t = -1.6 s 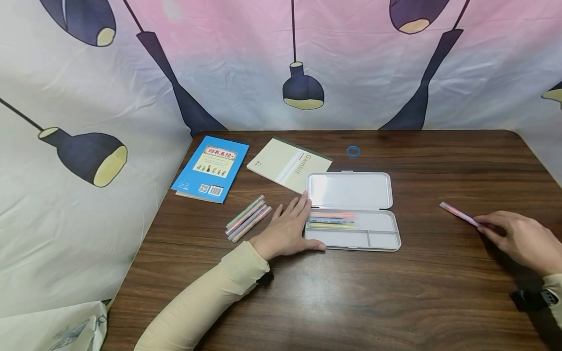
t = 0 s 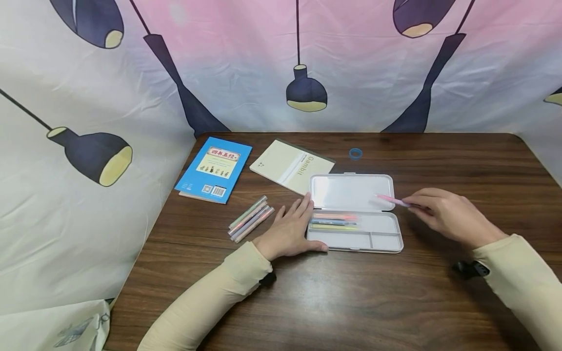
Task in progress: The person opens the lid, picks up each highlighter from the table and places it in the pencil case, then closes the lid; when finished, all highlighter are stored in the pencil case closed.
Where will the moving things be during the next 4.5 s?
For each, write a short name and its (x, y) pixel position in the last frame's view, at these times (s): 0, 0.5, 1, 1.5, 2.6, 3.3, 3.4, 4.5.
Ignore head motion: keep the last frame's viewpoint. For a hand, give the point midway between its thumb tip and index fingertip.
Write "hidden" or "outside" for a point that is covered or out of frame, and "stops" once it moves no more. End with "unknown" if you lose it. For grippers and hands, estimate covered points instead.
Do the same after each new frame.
purple-pink highlighter: (400, 203) (361, 209) (340, 215) stops
right hand: (403, 207) (363, 212) (343, 219) (340, 220) (363, 228) (379, 229) stops

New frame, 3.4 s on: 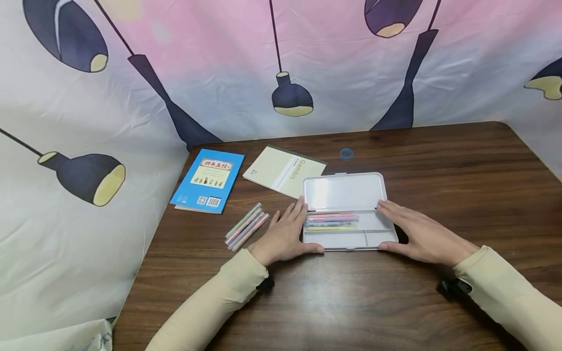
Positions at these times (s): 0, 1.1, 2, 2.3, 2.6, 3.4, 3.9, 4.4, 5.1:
pink highlighter: (250, 232) (250, 232) (250, 232) (250, 232) (250, 232) (251, 232) (252, 232) (253, 232) (269, 220)

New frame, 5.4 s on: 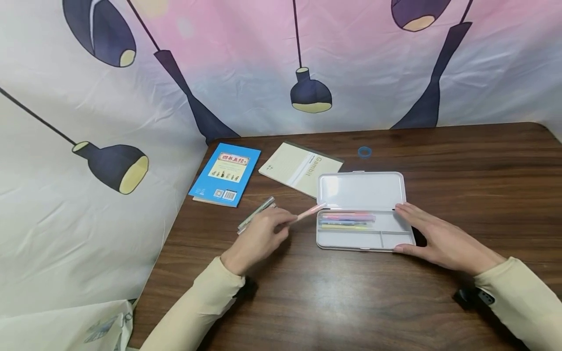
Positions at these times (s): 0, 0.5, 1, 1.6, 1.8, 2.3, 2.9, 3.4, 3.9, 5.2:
pink highlighter: (302, 215) (342, 218) (348, 221) stops
left hand: (286, 225) (314, 224) (330, 223) (329, 223) (329, 223) (330, 224) (331, 226) (332, 225) (296, 217) (244, 232)

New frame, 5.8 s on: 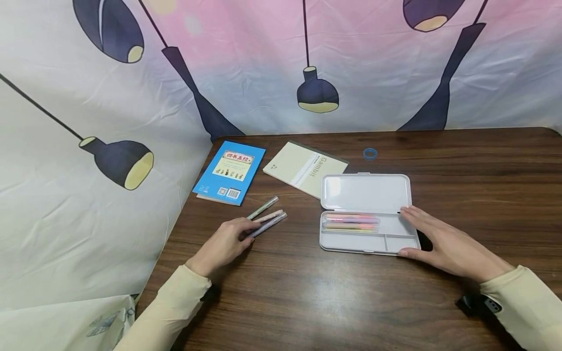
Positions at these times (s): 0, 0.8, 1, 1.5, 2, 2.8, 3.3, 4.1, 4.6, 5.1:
lavender-gray highlighter: (268, 225) (269, 226) (269, 226) (269, 223) (275, 219) (334, 226) (351, 237) (356, 241) stops
left hand: (250, 233) (250, 234) (250, 234) (250, 231) (254, 228) (308, 232) (328, 238) (338, 242) stops

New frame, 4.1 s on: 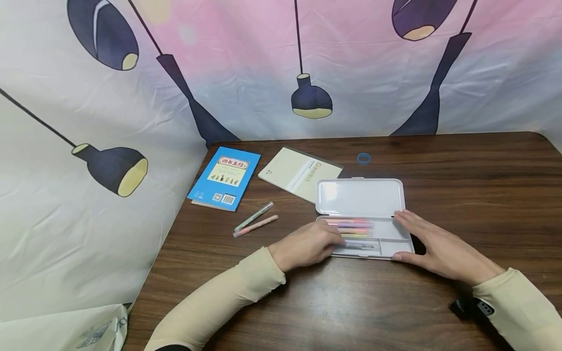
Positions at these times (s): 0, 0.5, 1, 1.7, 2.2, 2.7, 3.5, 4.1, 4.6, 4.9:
left hand: (333, 247) (333, 247) (332, 246) (330, 245) (301, 230) (255, 225) (245, 231) stops

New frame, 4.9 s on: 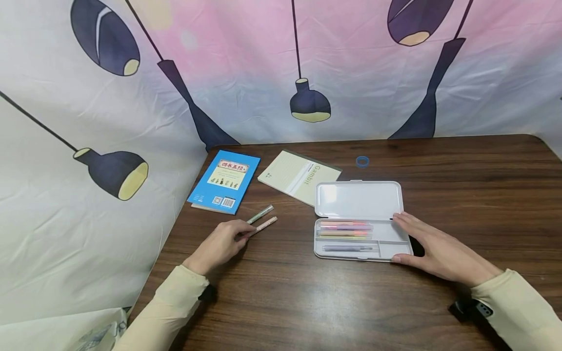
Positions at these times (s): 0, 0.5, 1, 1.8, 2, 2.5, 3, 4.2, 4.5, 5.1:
peach highlighter: (256, 229) (257, 229) (266, 221) (327, 232) (341, 235) (348, 242) stops
left hand: (244, 236) (245, 235) (251, 228) (307, 236) (318, 240) (330, 245) (337, 246) (334, 245) (317, 234) (268, 222)

